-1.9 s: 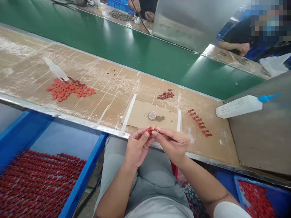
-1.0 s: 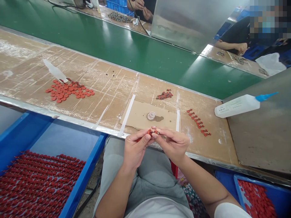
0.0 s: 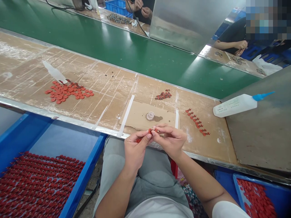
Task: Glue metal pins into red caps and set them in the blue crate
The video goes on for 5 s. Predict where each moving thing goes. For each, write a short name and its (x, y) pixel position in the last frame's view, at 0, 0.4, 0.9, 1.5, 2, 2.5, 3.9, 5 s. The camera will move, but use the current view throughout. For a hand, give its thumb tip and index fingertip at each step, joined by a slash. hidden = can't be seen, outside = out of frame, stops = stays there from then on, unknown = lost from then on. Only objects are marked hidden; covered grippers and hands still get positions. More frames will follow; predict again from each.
red round cap: (150, 131) (153, 132) (154, 131) (156, 132) (155, 131) (200, 140) (212, 136) (212, 136)
small red metal pin piece: (156, 130) (160, 131) (160, 130) (161, 130) (161, 128) (205, 141) (216, 136) (216, 136)
red round cap: hidden hidden hidden hidden hidden hidden (157, 144) (162, 138)
handful of red caps: (139, 140) (141, 141) (142, 140) (143, 142) (145, 142) (146, 142) (154, 147) (152, 143)
left hand: (151, 136)/(148, 132) (154, 137)/(152, 133) (154, 136)/(152, 131) (156, 137)/(154, 133) (150, 133)/(152, 129) (143, 129)/(152, 128) (150, 130)/(163, 127) (161, 140)/(162, 132)
right hand: (153, 134)/(156, 131) (156, 135)/(161, 132) (157, 133)/(160, 128) (158, 133)/(163, 127) (158, 132)/(164, 126) (200, 143)/(207, 139) (160, 151)/(158, 140) (164, 138)/(164, 134)

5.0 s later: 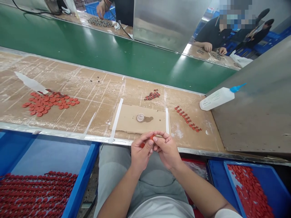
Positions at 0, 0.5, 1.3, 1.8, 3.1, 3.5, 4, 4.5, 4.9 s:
red round cap: (151, 138) (146, 137) (131, 128) (130, 128) (133, 127) stops
small red metal pin piece: hidden hidden hidden (151, 101) (151, 110) (152, 108) (145, 111) (144, 112) (143, 113)
left hand: (151, 140)/(151, 133) (147, 140)/(146, 133) (129, 129)/(130, 126) (128, 129)/(129, 126) (132, 130)/(131, 126) stops
right hand: (154, 139)/(154, 134) (148, 138)/(146, 131) (144, 100)/(144, 100) (148, 103)/(148, 102) (149, 112)/(148, 111) (150, 109)/(149, 105) (145, 113)/(144, 109) (144, 114)/(142, 111) (143, 115)/(141, 112)

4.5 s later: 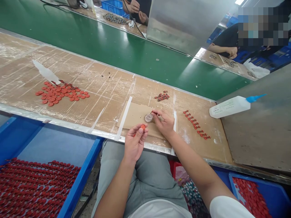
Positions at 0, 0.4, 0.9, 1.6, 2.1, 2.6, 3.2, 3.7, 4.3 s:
red round cap: (143, 127) (142, 127) (143, 127) (146, 132) (144, 132) (144, 132) (144, 133) (146, 133) (148, 132)
small red metal pin piece: (154, 113) (153, 114) (164, 111) (153, 130) (151, 131) (150, 132) (149, 132) (152, 133) (154, 132)
left hand: (142, 129)/(141, 125) (141, 129)/(141, 125) (142, 130)/(141, 126) (143, 133)/(145, 129) (142, 133)/(143, 130) (142, 133)/(143, 131) (142, 134)/(143, 132) (145, 135)/(144, 132) (148, 136)/(146, 132)
right hand: (154, 115)/(152, 111) (153, 115)/(151, 113) (165, 112)/(165, 109) (153, 136)/(156, 129) (152, 136)/(153, 131) (150, 138)/(151, 132) (149, 137)/(150, 131) (151, 137)/(152, 133) (152, 136)/(153, 130)

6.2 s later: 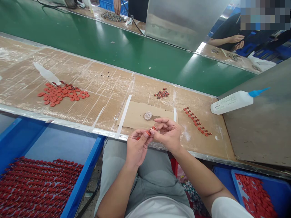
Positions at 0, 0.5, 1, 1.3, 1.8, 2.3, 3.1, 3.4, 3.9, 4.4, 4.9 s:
red round cap: (150, 132) (152, 132) (157, 133) (181, 121) (184, 116) stops
small red metal pin piece: (155, 128) (156, 129) (164, 129) (185, 121) (188, 116) (186, 115) stops
red round cap: hidden hidden hidden hidden hidden hidden (150, 141) (154, 133) (144, 127) (139, 125) (137, 125)
handful of red caps: (138, 138) (141, 140) (144, 141) (145, 142) (145, 141) (144, 142) (142, 142) hidden hidden hidden hidden
left hand: (147, 133)/(146, 133) (149, 134)/(148, 134) (154, 133)/(154, 133) (144, 128)/(154, 129) (144, 130)/(152, 129) (140, 129)/(152, 127) (138, 129)/(149, 126) (151, 133)/(155, 128) (142, 129)/(143, 124) (137, 126)/(137, 122) (135, 127)/(135, 123)
right hand: (150, 132)/(154, 121) (152, 133)/(156, 128) (162, 133)/(167, 127) (184, 123)/(189, 120) (186, 117)/(188, 114) (189, 121)/(192, 118) (152, 145)/(154, 138) (158, 138)/(158, 126) (168, 97)/(166, 94) (166, 90)/(162, 88) (165, 89)/(163, 89)

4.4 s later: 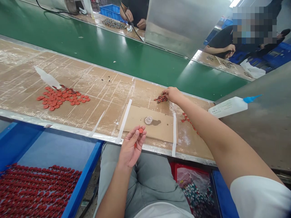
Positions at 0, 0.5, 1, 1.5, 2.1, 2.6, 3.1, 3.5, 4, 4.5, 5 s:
small red metal pin piece: hidden (165, 92) (168, 88) (163, 114) (155, 115) (154, 116) (154, 116) (159, 112) (164, 114) (156, 123) (149, 131)
right hand: (166, 95)/(162, 93) (164, 93)/(163, 94) (165, 89)/(164, 88) (162, 115)/(161, 113) (154, 117)/(153, 114) (153, 118)/(152, 116) (153, 119)/(151, 116) (160, 114)/(160, 110) (164, 115)/(161, 112) (155, 127)/(157, 121) (148, 137)/(151, 130)

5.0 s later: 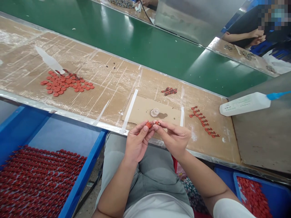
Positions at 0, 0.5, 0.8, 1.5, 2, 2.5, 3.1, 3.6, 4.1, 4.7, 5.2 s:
small red metal pin piece: (156, 123) (154, 124) (153, 123) (153, 124) (152, 124) (151, 125) (151, 124) (150, 124) (153, 125) (152, 122) (154, 121)
right hand: (155, 129)/(160, 123) (153, 129)/(157, 123) (152, 129)/(155, 123) (152, 129)/(154, 124) (152, 129)/(154, 125) (152, 131)/(154, 125) (151, 130)/(154, 125) (151, 130)/(152, 125) (153, 130)/(155, 126) (152, 127)/(154, 122) (151, 125)/(154, 120)

